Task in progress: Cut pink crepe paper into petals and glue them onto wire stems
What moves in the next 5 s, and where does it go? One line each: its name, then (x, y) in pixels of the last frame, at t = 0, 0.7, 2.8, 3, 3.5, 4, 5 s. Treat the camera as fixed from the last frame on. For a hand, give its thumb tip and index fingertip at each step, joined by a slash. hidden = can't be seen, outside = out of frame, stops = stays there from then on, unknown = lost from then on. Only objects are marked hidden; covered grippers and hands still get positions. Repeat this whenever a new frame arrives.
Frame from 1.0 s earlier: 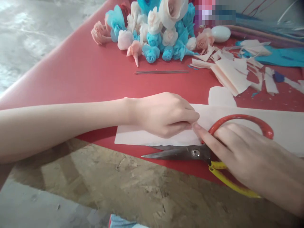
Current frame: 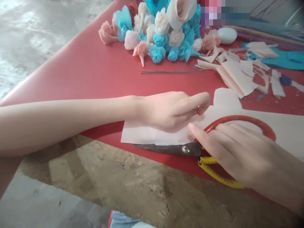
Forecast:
scissors with red and yellow handles: (198, 151) (205, 154) (179, 151) (179, 154) (173, 151) (200, 172) (283, 64)
long pink crepe paper strip: (209, 127) (209, 125) (209, 126) (208, 118) (212, 125) (238, 122) (216, 111)
left hand: (200, 115)/(200, 119) (199, 113)/(202, 119) (193, 110)/(202, 115) (195, 110)/(203, 116) (196, 110)/(201, 116) (197, 112)/(199, 116) (167, 89)/(181, 82)
right hand: (211, 149)/(189, 131) (222, 152)/(199, 127) (200, 146)/(172, 126) (198, 148)/(173, 127) (189, 141)/(165, 122) (206, 161)/(181, 142) (268, 74)/(272, 65)

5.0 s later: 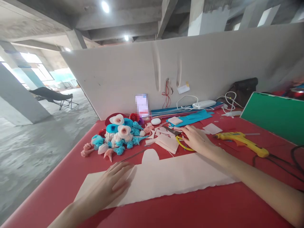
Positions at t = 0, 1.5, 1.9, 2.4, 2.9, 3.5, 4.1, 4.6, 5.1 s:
long pink crepe paper strip: (164, 177) (163, 181) (169, 177) (180, 167) (189, 157) (188, 169) (185, 180) (183, 186) (182, 183)
left hand: (127, 180)/(135, 169) (120, 175)/(125, 176) (118, 171)/(120, 171) (120, 174)/(117, 180) (161, 182)/(156, 187) (165, 189)/(172, 192) (162, 191)/(170, 196) (153, 198)/(163, 204) (155, 202)/(162, 209)
right hand: (181, 137)/(180, 132) (199, 166)/(194, 160) (225, 157)/(225, 158) (239, 128)/(238, 127) (215, 80)/(218, 79) (180, 201)/(172, 203) unknown

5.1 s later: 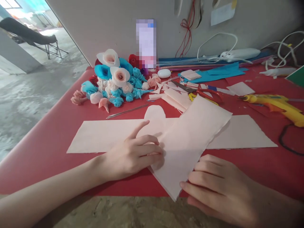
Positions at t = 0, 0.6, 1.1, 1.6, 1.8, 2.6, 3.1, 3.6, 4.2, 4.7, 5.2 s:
long pink crepe paper strip: (190, 141) (194, 137) (196, 136) (196, 134) (196, 134) (195, 134) (190, 136) (198, 130) (238, 129) (163, 143) (186, 153)
left hand: (155, 155)/(162, 160) (160, 185)/(172, 170) (162, 183)/(170, 173) (164, 182)/(171, 171) (164, 182)/(171, 174) (158, 185)/(166, 190) (167, 182)/(172, 183) (176, 182)/(187, 182) (221, 162)/(227, 176) (178, 116)/(164, 126) (212, 125)/(182, 143)
right hand: (191, 197)/(184, 192) (185, 198)/(178, 194) (192, 202)/(178, 202) (198, 206)/(195, 220) (202, 206)/(201, 223) (201, 208)/(191, 218) (190, 197)/(179, 183) (178, 177)/(173, 161) unknown

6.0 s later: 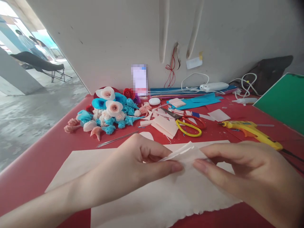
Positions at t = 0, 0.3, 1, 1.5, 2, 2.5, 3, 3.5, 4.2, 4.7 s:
long pink crepe paper strip: (161, 196) (162, 194) (155, 177) (162, 171) (160, 169) (161, 170) (163, 179) (180, 163) (205, 110) (203, 104)
left hand: (182, 166)/(159, 185) (182, 157)/(154, 178) (170, 136)/(145, 155) (168, 136)/(159, 153) (167, 133)/(164, 147) (166, 134)/(166, 147) (178, 152)/(166, 168) (173, 168)/(162, 174) (150, 124)/(152, 123) (146, 110)/(140, 109)
right hand: (190, 162)/(181, 167) (189, 157)/(185, 165) (187, 155)/(187, 123) (193, 143)/(196, 146) (198, 138)/(216, 163) (196, 137)/(211, 162) (187, 146)/(188, 153) (212, 116)/(213, 129) (253, 81)/(255, 78) (252, 81)/(253, 80)

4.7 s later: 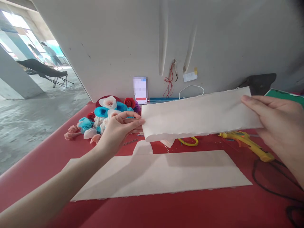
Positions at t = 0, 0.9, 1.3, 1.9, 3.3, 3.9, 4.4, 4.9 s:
long pink crepe paper strip: (197, 117) (197, 116) (196, 115) (198, 123) (193, 188) (200, 182) (202, 184) (203, 173)
left hand: (146, 120)/(140, 119) (145, 121)/(144, 115) (143, 121)/(134, 97) (146, 122)/(147, 129) (162, 150)/(147, 159) (152, 143)/(148, 152) (160, 144)/(164, 151) (153, 132)/(157, 131)
right hand: (239, 98)/(240, 96) (237, 99)/(238, 97) (236, 98)/(237, 97) (231, 104)/(230, 108) (157, 142)/(161, 148) (168, 127)/(168, 131) (160, 138)/(165, 148) (171, 125)/(170, 133)

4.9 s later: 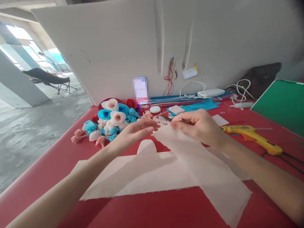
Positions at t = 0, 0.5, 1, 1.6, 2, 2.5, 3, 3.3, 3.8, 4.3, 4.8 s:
long pink crepe paper strip: (207, 168) (209, 174) (200, 171) (188, 168) (178, 160) (184, 174) (190, 176) (191, 185) (191, 192) (192, 192) (193, 194)
left hand: (156, 130)/(159, 130) (164, 149)/(158, 160) (164, 145)/(159, 156) (165, 143)/(162, 153) (179, 153)/(180, 145) (184, 195)/(184, 207) outside outside outside outside outside
right hand: (172, 123)/(172, 131) (171, 150)/(170, 154) (191, 145)/(199, 154) (167, 135)/(165, 124) (171, 112)/(174, 113) (186, 110)/(187, 110) (184, 122)/(186, 123) (197, 154)/(195, 158) outside outside outside

